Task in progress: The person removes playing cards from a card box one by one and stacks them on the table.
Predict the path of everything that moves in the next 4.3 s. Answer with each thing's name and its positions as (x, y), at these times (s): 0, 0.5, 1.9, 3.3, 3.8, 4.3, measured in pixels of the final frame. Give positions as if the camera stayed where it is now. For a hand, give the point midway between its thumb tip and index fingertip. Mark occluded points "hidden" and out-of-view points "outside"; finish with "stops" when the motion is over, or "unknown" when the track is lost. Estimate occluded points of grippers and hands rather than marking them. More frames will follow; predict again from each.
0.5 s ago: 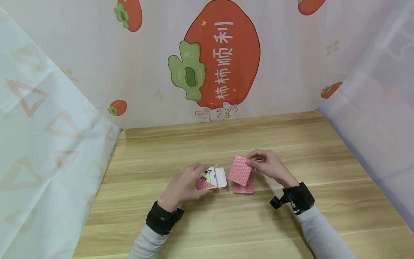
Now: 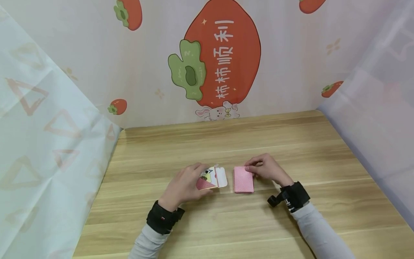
playing card box: (209, 178) (209, 178) (217, 185) (208, 177) stops
red-backed playing card: hidden hidden hidden (236, 168) (243, 177) (243, 180)
left hand: (208, 180) (208, 180) (218, 187) (208, 179) stops
right hand: (243, 169) (242, 171) (224, 183) (243, 163) (244, 167) (243, 170)

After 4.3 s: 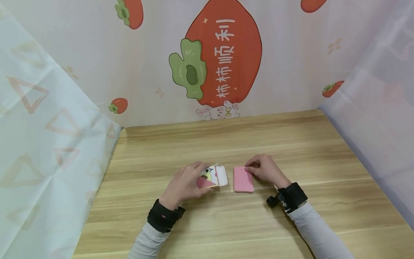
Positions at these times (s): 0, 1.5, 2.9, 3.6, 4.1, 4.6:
playing card box: (209, 177) (218, 185) (207, 177) stops
red-backed playing card: hidden hidden (233, 170) (244, 179) (244, 180) (244, 185)
left hand: (209, 179) (218, 187) (208, 179) stops
right hand: (243, 169) (225, 183) (240, 166) (244, 169) stops

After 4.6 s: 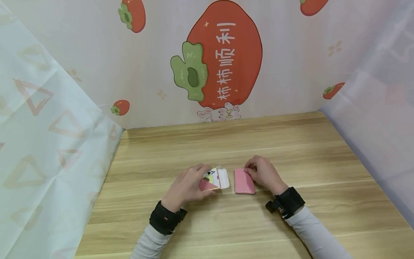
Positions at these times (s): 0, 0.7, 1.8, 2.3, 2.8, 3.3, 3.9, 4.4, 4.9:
playing card box: (211, 179) (213, 182) (217, 185) (213, 181) stops
red-backed playing card: hidden hidden (229, 182) (229, 179) (234, 171) (245, 175) (244, 180) stops
left hand: (210, 181) (213, 184) (218, 187) (213, 183) stops
right hand: (243, 171) (227, 176) (225, 183) (230, 177) (242, 166) (245, 165) (243, 170) (243, 171) (239, 167)

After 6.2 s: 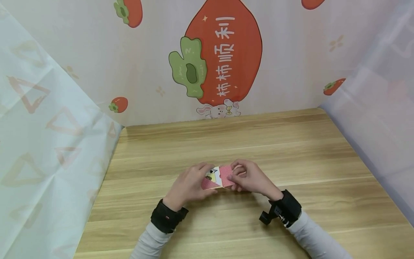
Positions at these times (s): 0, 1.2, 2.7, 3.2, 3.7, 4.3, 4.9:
red-backed playing card: (227, 176) (243, 159) (243, 177) (245, 183) stops
right hand: (226, 175) (250, 153) (240, 168) (239, 164) (226, 178) (224, 180) (232, 173)

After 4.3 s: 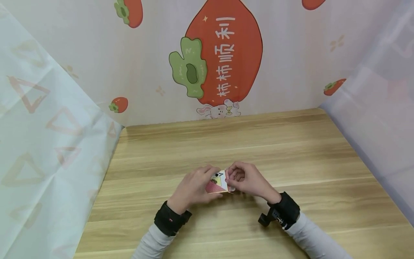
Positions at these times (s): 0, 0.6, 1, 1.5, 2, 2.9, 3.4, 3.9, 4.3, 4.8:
playing card box: (217, 182) (212, 178) (209, 176) (209, 175) (209, 174) (210, 176) (212, 177) (217, 182) (218, 183) (215, 180)
red-backed playing card: (228, 180) (228, 175) (231, 166) (241, 166) (244, 175) (244, 178) (244, 184) stops
left hand: (219, 184) (213, 179) (209, 177) (209, 177) (209, 177) (210, 178) (212, 179) (218, 184) (219, 185) (216, 182)
right hand: (225, 180) (232, 173) (240, 164) (245, 158) (244, 165) (243, 169) (240, 167) (225, 179) stops

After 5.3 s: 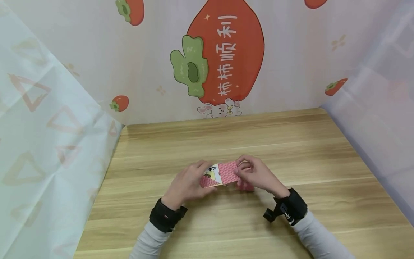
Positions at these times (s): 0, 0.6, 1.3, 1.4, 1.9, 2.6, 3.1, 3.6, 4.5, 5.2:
red-backed playing card: (229, 173) (243, 167) (244, 176) (245, 176) (245, 178) (245, 184) (245, 184) (245, 184) (245, 184) hidden
red-backed playing card: hidden hidden hidden hidden hidden hidden hidden (229, 179) (231, 167) (245, 173)
left hand: (212, 178) (208, 175) (209, 175) (209, 176) (210, 176) (215, 180) (219, 184) (219, 183) (210, 177) (210, 176)
right hand: (233, 170) (246, 158) (245, 166) (244, 166) (244, 168) (229, 171) (225, 180) (225, 179) (239, 164) (245, 164)

